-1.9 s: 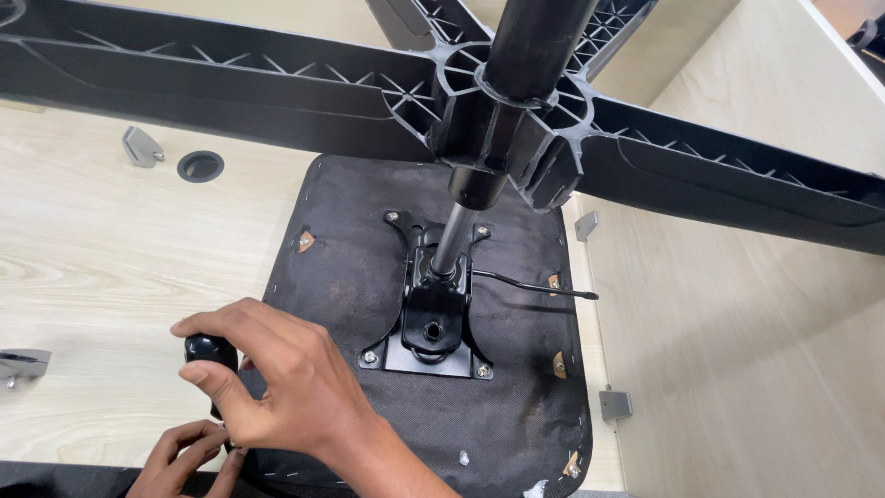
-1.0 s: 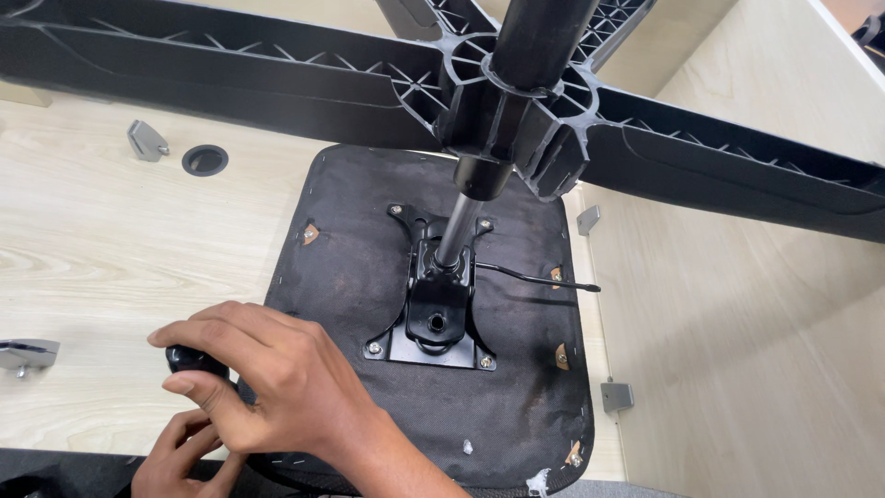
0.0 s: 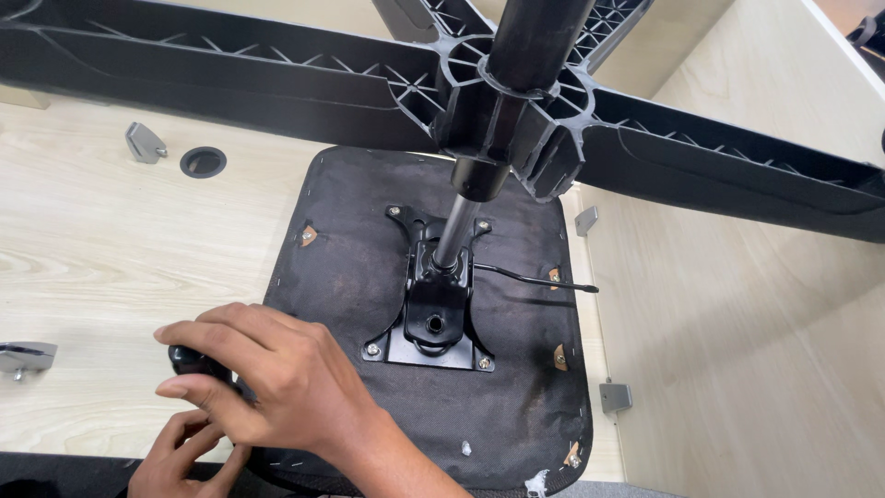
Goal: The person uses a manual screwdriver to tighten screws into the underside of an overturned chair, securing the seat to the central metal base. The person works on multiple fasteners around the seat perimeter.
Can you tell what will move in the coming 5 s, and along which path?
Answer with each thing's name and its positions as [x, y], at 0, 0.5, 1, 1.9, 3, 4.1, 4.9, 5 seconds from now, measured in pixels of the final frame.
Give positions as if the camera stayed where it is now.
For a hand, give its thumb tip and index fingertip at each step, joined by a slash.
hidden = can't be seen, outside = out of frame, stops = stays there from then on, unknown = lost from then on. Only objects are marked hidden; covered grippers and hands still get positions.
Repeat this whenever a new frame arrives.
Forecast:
black-handled screwdriver: [199, 365] [199, 374] [181, 374] [166, 404] [183, 375] [179, 367] [187, 363] [182, 369]
left hand: [250, 446]/[235, 422] [246, 444]/[240, 409] [240, 437]/[227, 407] [244, 426]/[229, 390] [246, 435]/[229, 392] [271, 362]/[285, 319] [280, 366]/[293, 316] [276, 369]/[289, 318]
right hand: [158, 389]/[176, 344] [163, 403]/[180, 353] [150, 431]/[143, 394] [146, 458]/[128, 427] [150, 411]/[140, 387] [189, 392]/[137, 377] [163, 403]/[147, 377] [169, 405]/[152, 379]

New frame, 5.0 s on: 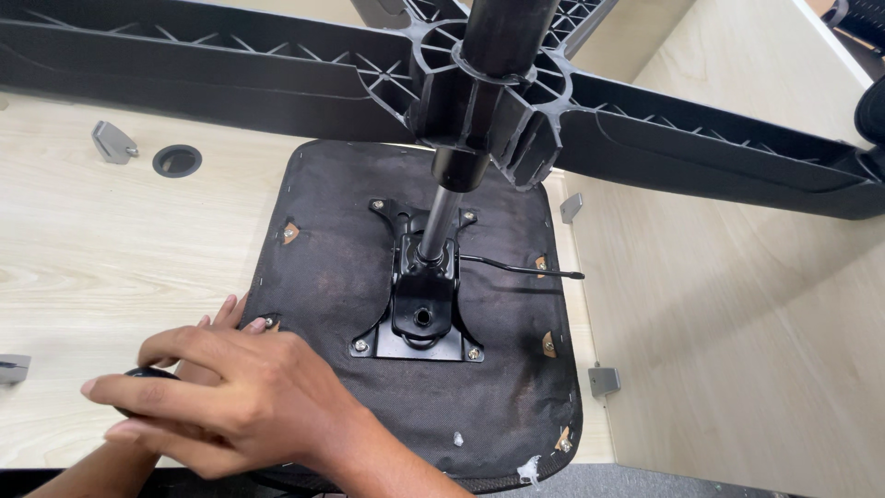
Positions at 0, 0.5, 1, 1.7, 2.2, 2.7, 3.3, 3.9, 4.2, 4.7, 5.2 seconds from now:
black-handled screwdriver: [149, 380] [153, 374] [148, 384] [143, 383] [136, 397] [138, 399] [137, 393] [138, 405] [136, 399] [129, 406] [132, 406]
left hand: [258, 375]/[269, 322] [260, 372]/[267, 319] [258, 375]/[262, 319] [256, 381]/[259, 319] [248, 381]/[261, 321] [259, 384]/[258, 318] [256, 381]/[257, 318] [256, 379]/[254, 321] [253, 385]/[254, 321] [250, 393]/[253, 322] [256, 387]/[252, 321]
right hand: [136, 419]/[117, 393] [178, 405]/[102, 386] [144, 424]/[108, 402] [144, 416]/[92, 397] [116, 436]/[80, 404] [118, 443]/[89, 418] [130, 434]/[78, 413] [113, 452]/[79, 424] [130, 437]/[76, 421] [109, 452]/[78, 424] [117, 451]/[76, 425]

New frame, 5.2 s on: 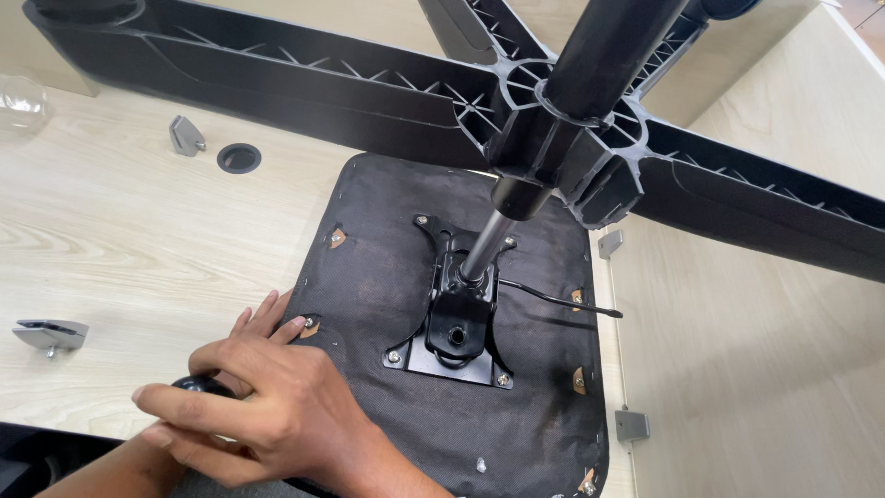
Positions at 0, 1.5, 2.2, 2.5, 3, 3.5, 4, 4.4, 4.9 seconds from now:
black-handled screwdriver: [202, 389] [236, 352] [228, 365] [218, 365] [223, 367] [213, 379] [221, 388] [219, 370] [212, 380]
left hand: [297, 381]/[299, 316] [295, 357]/[302, 311] [304, 368]/[308, 320] stops
right hand: [185, 430]/[154, 400] [236, 378]/[204, 357] [189, 400]/[188, 372] [180, 405]/[166, 374] [176, 406]/[178, 379] [179, 418]/[170, 385] [193, 404]/[183, 366] [199, 401]/[178, 368] [194, 390]/[178, 364]

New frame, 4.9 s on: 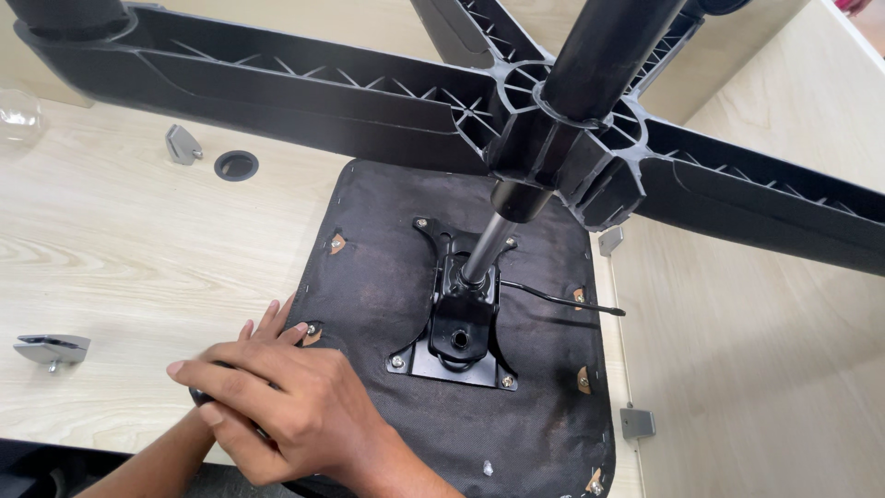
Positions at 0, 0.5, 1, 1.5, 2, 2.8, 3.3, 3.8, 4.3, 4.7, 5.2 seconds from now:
black-handled screwdriver: [219, 394] [231, 382] [233, 382] [224, 382] [221, 383] [224, 378] [233, 374] [228, 385] [220, 378] [231, 373] [234, 370]
right hand: [201, 405]/[184, 379] [197, 416]/[188, 384] [208, 423]/[191, 386] [212, 415]/[184, 387] [209, 418]/[183, 388] [196, 418]/[186, 388] [204, 405]/[191, 377] [195, 430]/[190, 387] [207, 409]/[178, 379] [213, 405]/[183, 373] [226, 395]/[192, 375]

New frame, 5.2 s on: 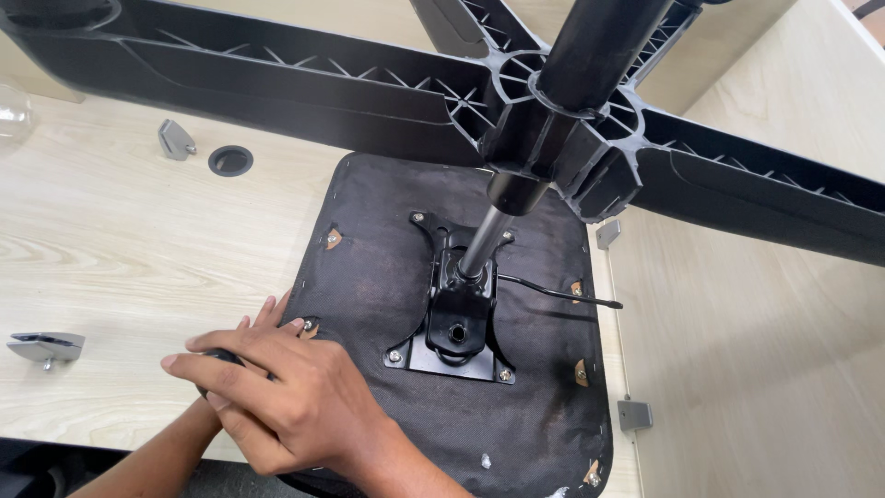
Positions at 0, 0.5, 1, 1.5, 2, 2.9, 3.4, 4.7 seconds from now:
right hand: [217, 390]/[182, 370] [221, 386]/[195, 366] [183, 398]/[195, 364] [179, 385]/[201, 350] [170, 387]/[192, 351] [192, 373]/[197, 346] stops

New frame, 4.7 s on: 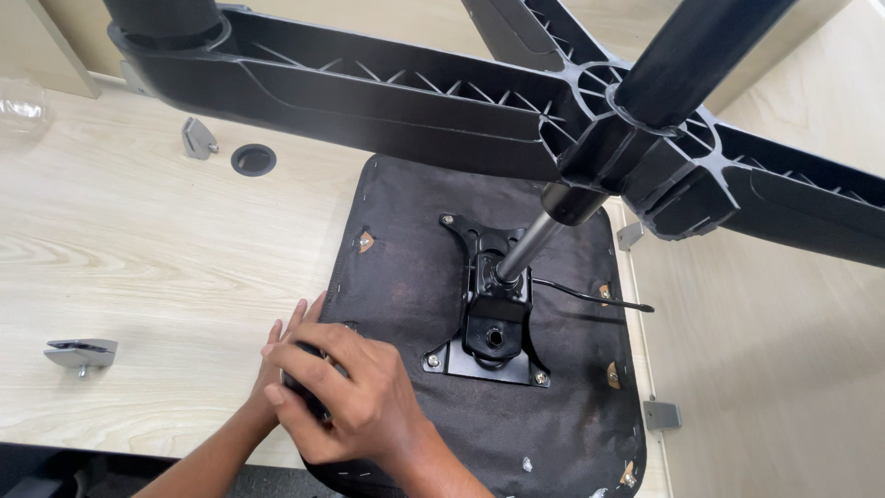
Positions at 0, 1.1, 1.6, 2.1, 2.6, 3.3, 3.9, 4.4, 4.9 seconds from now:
black-handled screwdriver: [307, 380] [302, 397] [285, 382] [283, 376] [287, 372] [282, 390] [289, 371] stops
right hand: [268, 387]/[277, 354] [254, 399]/[274, 364] [243, 388]/[269, 355] [247, 382]/[252, 348] [249, 385]/[252, 356] [265, 401]/[260, 363] [252, 390]/[252, 367] [247, 389]/[247, 363] [268, 394]/[259, 363]

